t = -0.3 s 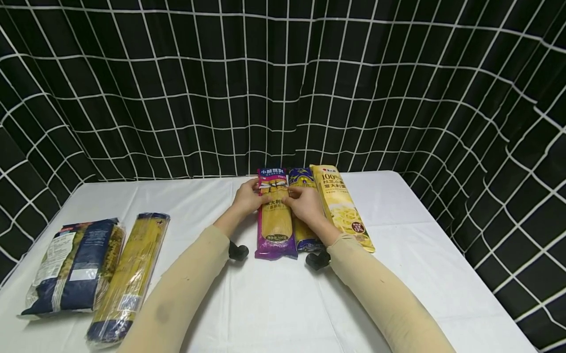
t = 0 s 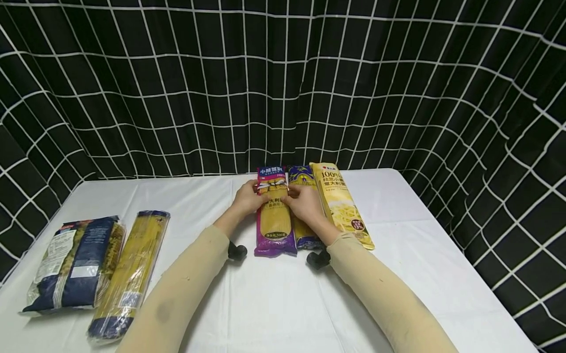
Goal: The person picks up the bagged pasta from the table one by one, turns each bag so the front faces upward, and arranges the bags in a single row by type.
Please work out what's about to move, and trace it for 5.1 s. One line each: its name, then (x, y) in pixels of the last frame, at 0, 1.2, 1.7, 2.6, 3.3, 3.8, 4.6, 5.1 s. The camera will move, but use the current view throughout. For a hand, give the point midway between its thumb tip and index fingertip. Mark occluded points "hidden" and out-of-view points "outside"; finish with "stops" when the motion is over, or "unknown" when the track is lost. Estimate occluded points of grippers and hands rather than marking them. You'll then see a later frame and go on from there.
clear and navy La Sicilia spaghetti pack: (134, 268) (134, 268) (134, 268) (132, 266) (137, 266) (159, 259) (177, 254) (175, 255)
left hand: (278, 187) (235, 195) (187, 200) (183, 213) (189, 204) (199, 195) (213, 190) (209, 189)
right hand: (297, 189) (254, 217) (199, 242) (174, 250) (181, 238) (194, 232) (205, 223) (216, 223)

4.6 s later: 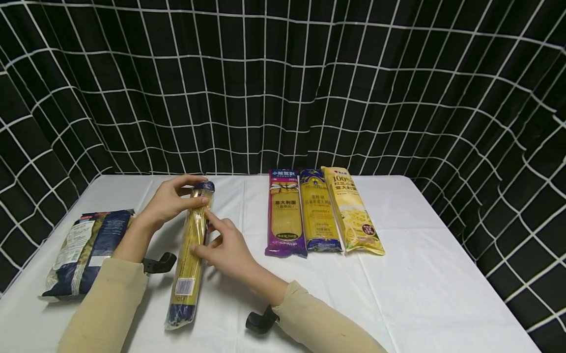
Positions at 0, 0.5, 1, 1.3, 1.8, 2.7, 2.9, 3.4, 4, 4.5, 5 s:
clear and navy La Sicilia spaghetti pack: (192, 250) (191, 250) (191, 251) (194, 246) (194, 245) (192, 243) (196, 241) (204, 236) (221, 216) (237, 203) (251, 204)
left hand: (227, 189) (223, 188) (226, 189) (222, 186) (223, 189) (216, 187) (218, 186) (221, 186) (234, 193) (248, 185) (262, 187)
right hand: (219, 221) (229, 221) (227, 225) (228, 219) (229, 218) (230, 220) (233, 217) (238, 212) (253, 196) (264, 188) (276, 191)

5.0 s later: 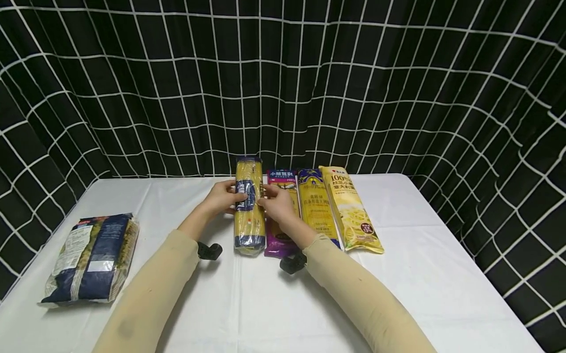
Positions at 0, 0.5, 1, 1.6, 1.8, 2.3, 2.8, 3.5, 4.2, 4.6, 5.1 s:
navy Agnesi short pasta bag: (91, 257) (91, 257) (91, 257) (91, 257) (91, 257) (91, 257) (91, 257) (92, 258) (92, 256) (110, 249) (132, 240)
left hand: (260, 188) (262, 191) (260, 192) (244, 192) (228, 187) (166, 195) (129, 209) (125, 215) (126, 214) (137, 208) (153, 199)
right hand: (274, 191) (276, 195) (278, 196) (279, 195) (269, 196) (216, 215) (172, 241) (146, 252) (148, 250) (160, 242) (170, 234)

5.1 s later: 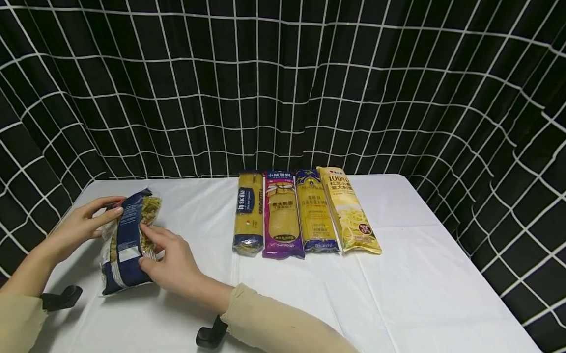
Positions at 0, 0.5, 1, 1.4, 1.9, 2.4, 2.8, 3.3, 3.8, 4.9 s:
navy Agnesi short pasta bag: (129, 242) (132, 243) (133, 245) (131, 243) (131, 239) (138, 237) (138, 235) (138, 236) (133, 240) (128, 242)
left hand: (150, 201) (168, 197) (169, 201) (161, 199) (160, 198) (166, 195) (175, 193) (179, 196) (171, 200) (164, 208)
right hand: (167, 235) (164, 235) (165, 237) (174, 228) (170, 231) (175, 230) (172, 230) (171, 230) (187, 224) (184, 227)

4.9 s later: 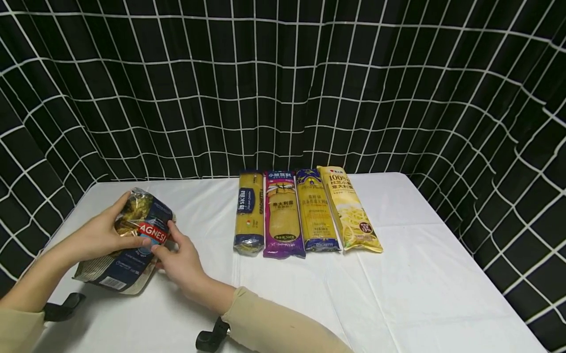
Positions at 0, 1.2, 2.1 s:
navy Agnesi short pasta bag: (129, 242) (149, 226) (172, 202)
left hand: (165, 209) (167, 198) (184, 180)
right hand: (185, 228) (201, 211) (213, 188)

